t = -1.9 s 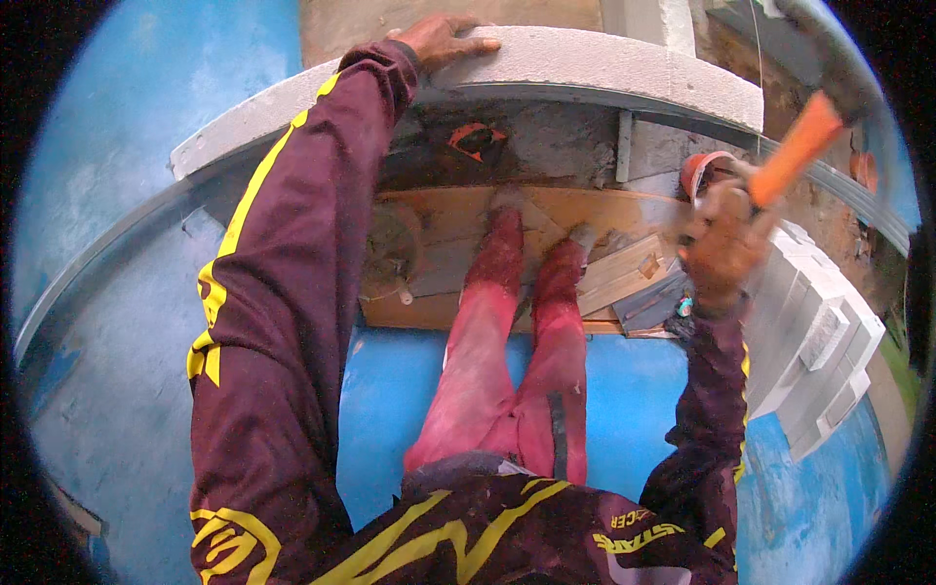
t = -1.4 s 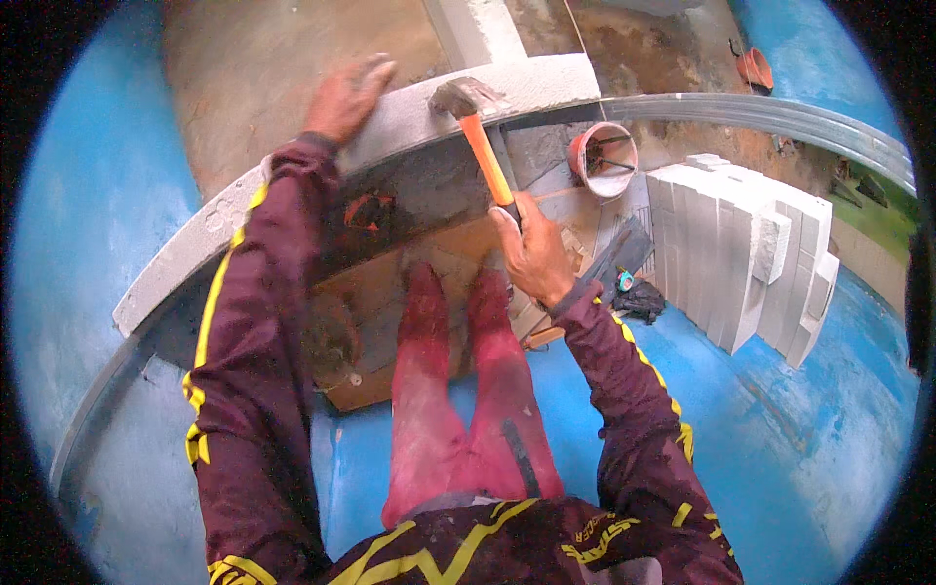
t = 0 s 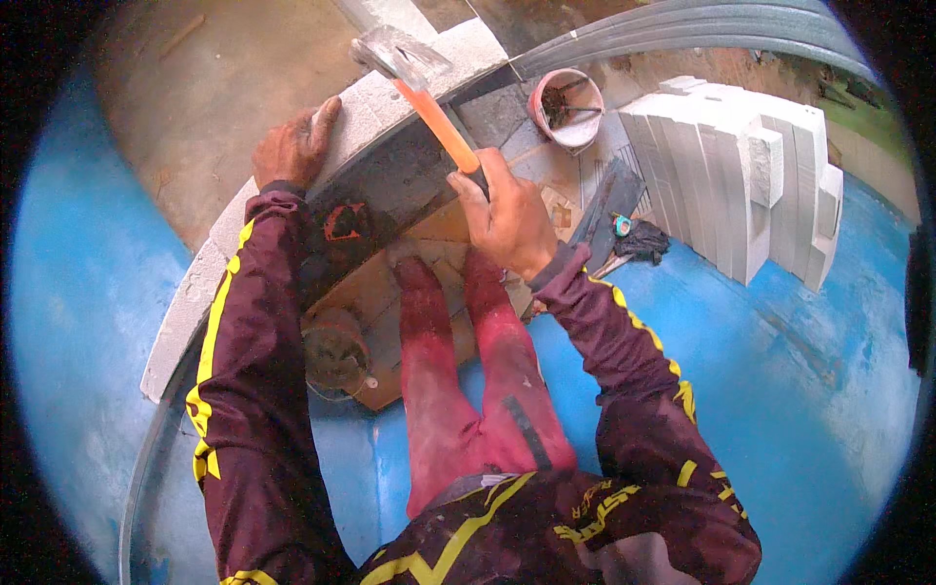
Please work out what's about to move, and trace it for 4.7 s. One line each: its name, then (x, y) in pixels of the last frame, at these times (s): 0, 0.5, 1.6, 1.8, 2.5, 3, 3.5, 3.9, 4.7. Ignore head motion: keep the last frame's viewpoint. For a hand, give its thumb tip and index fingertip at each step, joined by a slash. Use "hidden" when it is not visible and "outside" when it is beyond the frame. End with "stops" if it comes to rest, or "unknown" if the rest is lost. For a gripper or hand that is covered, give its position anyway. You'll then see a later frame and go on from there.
claw hammer with orange and black handle: (442, 126) (440, 126) (457, 117) (459, 112) (374, 181) (377, 179) (378, 178) (412, 163) (516, 229)
left hand: (337, 106)/(317, 116) (334, 105)/(311, 119) (242, 182)/(235, 151) (234, 225)/(226, 199) (238, 226)/(229, 204) (239, 225)/(228, 203) (235, 231)/(227, 212) (225, 245)/(219, 223) (231, 171)/(211, 157)
right hand: (457, 181)/(477, 169) (457, 176)/(478, 165) (470, 171)/(480, 161) (467, 167)/(475, 151) (413, 218)/(424, 202) (409, 225)/(415, 211) (403, 224)/(416, 213) (422, 208)/(436, 195) (525, 258)/(501, 269)

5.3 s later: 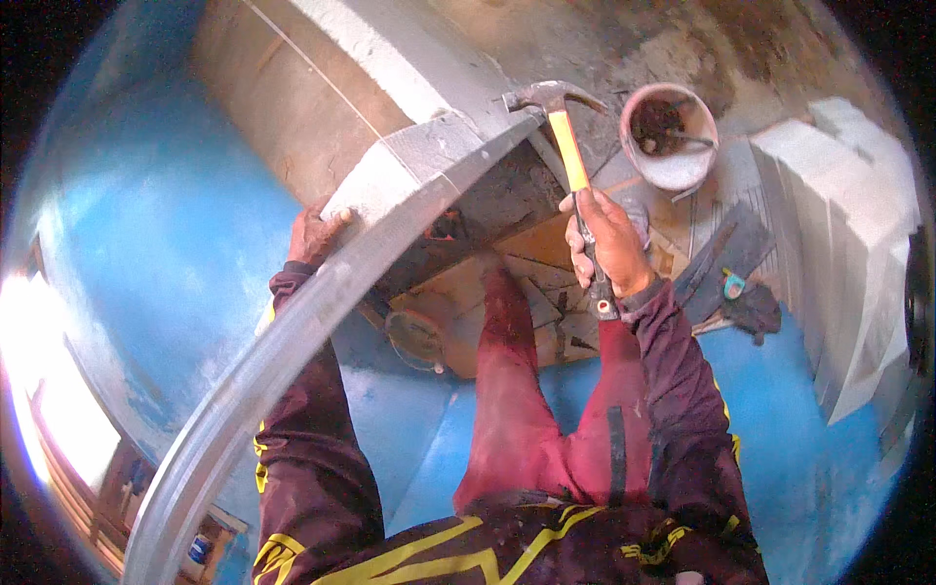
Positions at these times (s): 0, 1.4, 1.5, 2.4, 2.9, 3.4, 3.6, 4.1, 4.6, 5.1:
claw hammer with orange and black handle: (570, 158) (608, 179) (601, 212) (337, 298) (338, 281) (333, 283) (328, 295) (668, 378) (868, 320) (656, 335)
left hand: (344, 213)/(343, 201) (353, 202)/(348, 195) (341, 193)/(346, 193) (294, 250)/(298, 233) (307, 243)/(308, 226) (308, 242)/(309, 225) (304, 242)/(302, 227) (326, 287)/(323, 281) (504, 377)/(487, 359) (487, 381)/(492, 377)
right hand: (583, 196)/(565, 213) (606, 222)/(589, 234) (598, 253)/(585, 265) (364, 340)/(369, 314) (359, 314)/(364, 296) (346, 303)/(357, 288) (357, 332)/(372, 314) (654, 411)/(663, 404) (847, 342)/(841, 347) (657, 360)/(665, 371)

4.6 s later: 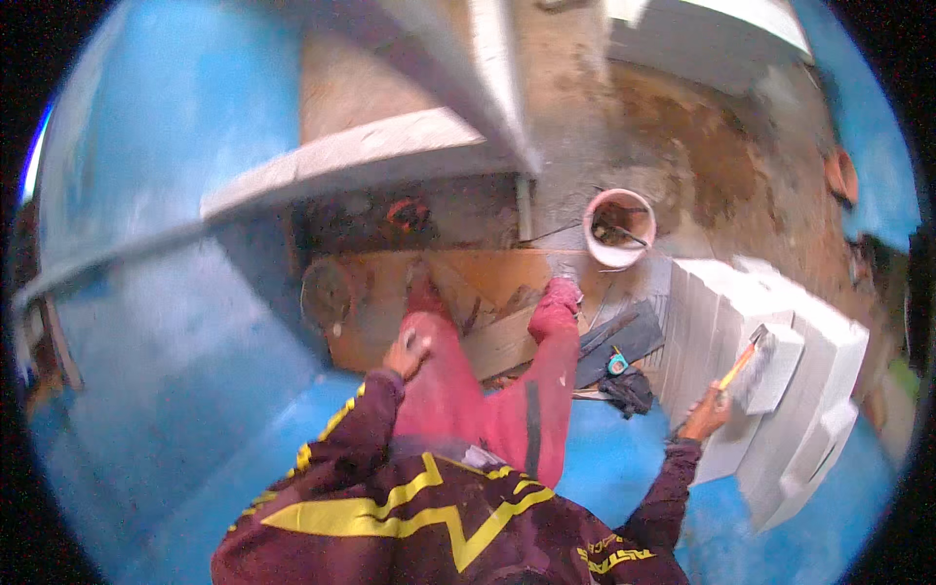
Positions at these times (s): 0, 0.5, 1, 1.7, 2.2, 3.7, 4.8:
claw hammer with orange and black handle: (736, 369) (573, 337) (518, 340) (557, 352) (564, 318) (577, 336) (392, 320)
left hand: (427, 342)/(411, 329) (392, 355)/(392, 358) (399, 397)/(400, 385) (406, 335)/(401, 340) (489, 313)/(493, 297) (606, 263)/(601, 257) (352, 349)/(360, 354)
right hand: (717, 381)/(711, 389) (569, 356)/(571, 369) (517, 369)/(533, 366) (539, 369)/(541, 376) (545, 328)/(541, 332) (564, 350)/(560, 353) (362, 357)/(377, 348)

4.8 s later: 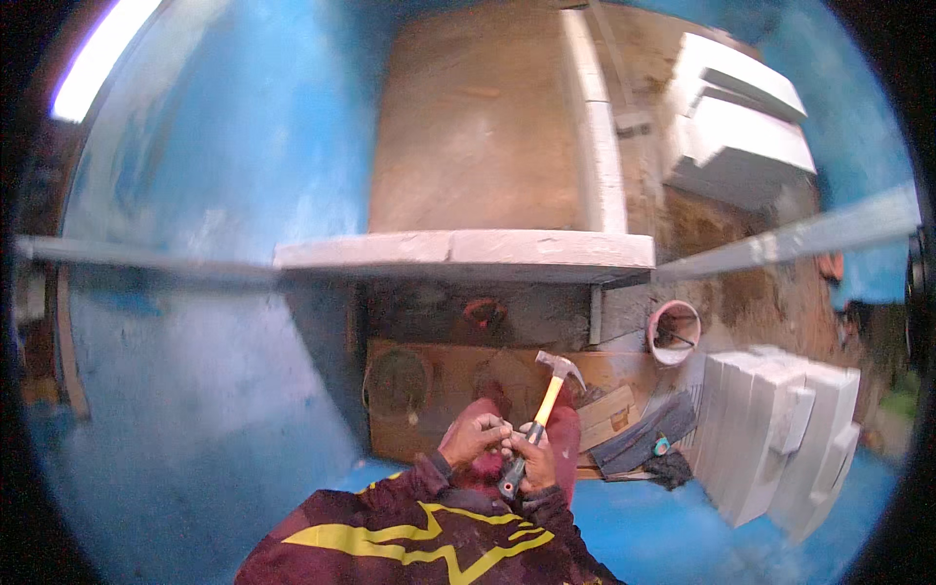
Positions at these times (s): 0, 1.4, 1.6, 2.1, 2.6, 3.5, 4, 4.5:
claw hammer with orange and black handle: (548, 399) (321, 276) (320, 275) (327, 272) (333, 270) (342, 273) (349, 274) (356, 283)
left hand: (510, 426)/(509, 432) (291, 263)/(289, 259) (291, 260)/(289, 257) (294, 259)/(291, 256) (294, 260)/(292, 257) (295, 257)/(294, 253) (300, 259)/(297, 254) (304, 315)/(298, 308)
right hand: (517, 434)/(526, 426) (322, 300)/(328, 294) (321, 297)/(328, 293) (324, 291)/(329, 289) (332, 294)/(335, 291) (338, 298)/(341, 297) (340, 301)/(345, 297) (339, 306)/(342, 306)

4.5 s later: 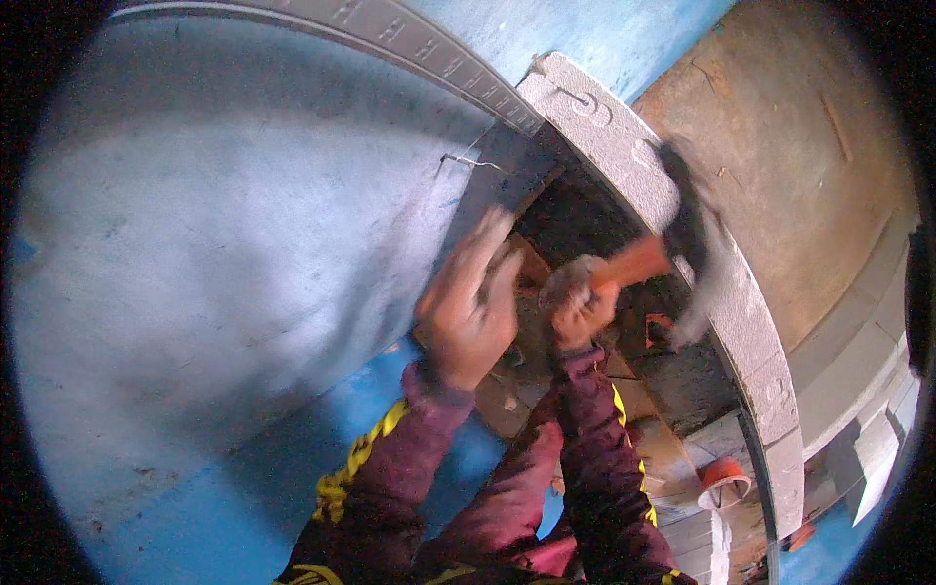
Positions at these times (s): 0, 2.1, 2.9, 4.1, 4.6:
claw hammer with orange and black handle: (638, 263) (734, 309) (754, 282) (715, 209) (644, 406)
left hand: (508, 259)/(499, 227) (565, 469)/(569, 447) (564, 470)/(575, 442) (568, 471)/(580, 443) (567, 468)/(573, 437)
right hand: (573, 266)/(576, 264) (624, 280)/(603, 292) (668, 297)/(624, 286) (671, 236)/(629, 262) (637, 424)/(624, 423)

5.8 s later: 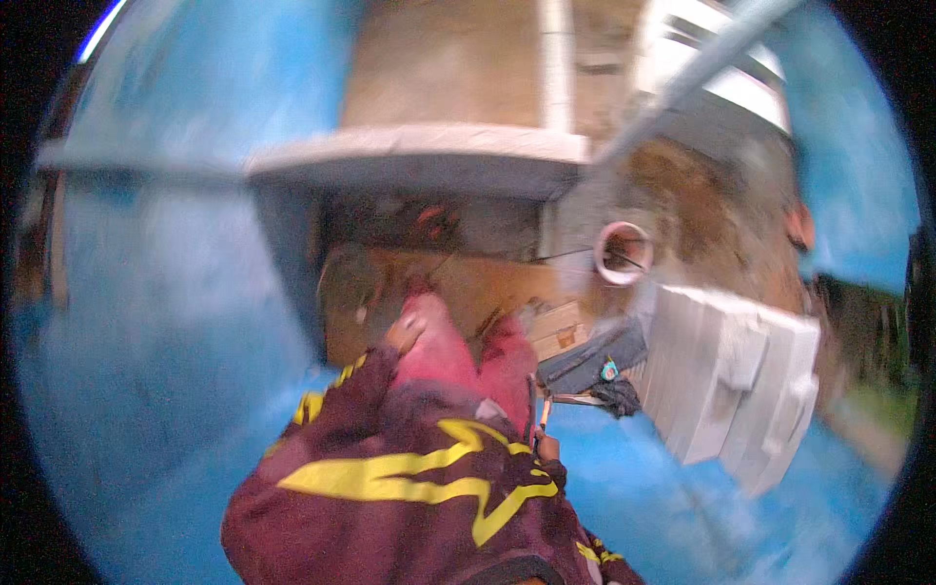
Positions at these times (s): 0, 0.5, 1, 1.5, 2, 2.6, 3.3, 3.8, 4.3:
claw hammer with orange and black handle: (546, 414) (531, 427) (515, 440) (500, 453) (515, 431) (620, 417) (663, 356) (708, 278) (740, 211)
mortar bucket with trowel inside: (351, 282) (351, 282) (351, 282) (357, 275) (368, 282) (473, 288) (484, 277) (515, 278) (566, 267)
left hand: (423, 323)/(419, 316) (366, 365)/(360, 373) (341, 320)/(343, 326) (340, 280)/(341, 290) (326, 275)/(336, 278) (406, 281)/(415, 295) (437, 291)/(445, 301) (458, 293)/(470, 304) (520, 300)/(536, 308)
right hand: (534, 429)/(535, 437) (552, 472)/(555, 469) (540, 467)/(544, 470) (489, 470)/(492, 478) (503, 444)/(499, 450) (608, 430)/(601, 438) (654, 376)/(651, 385) (703, 295)/(700, 305) (741, 232)/(742, 234)

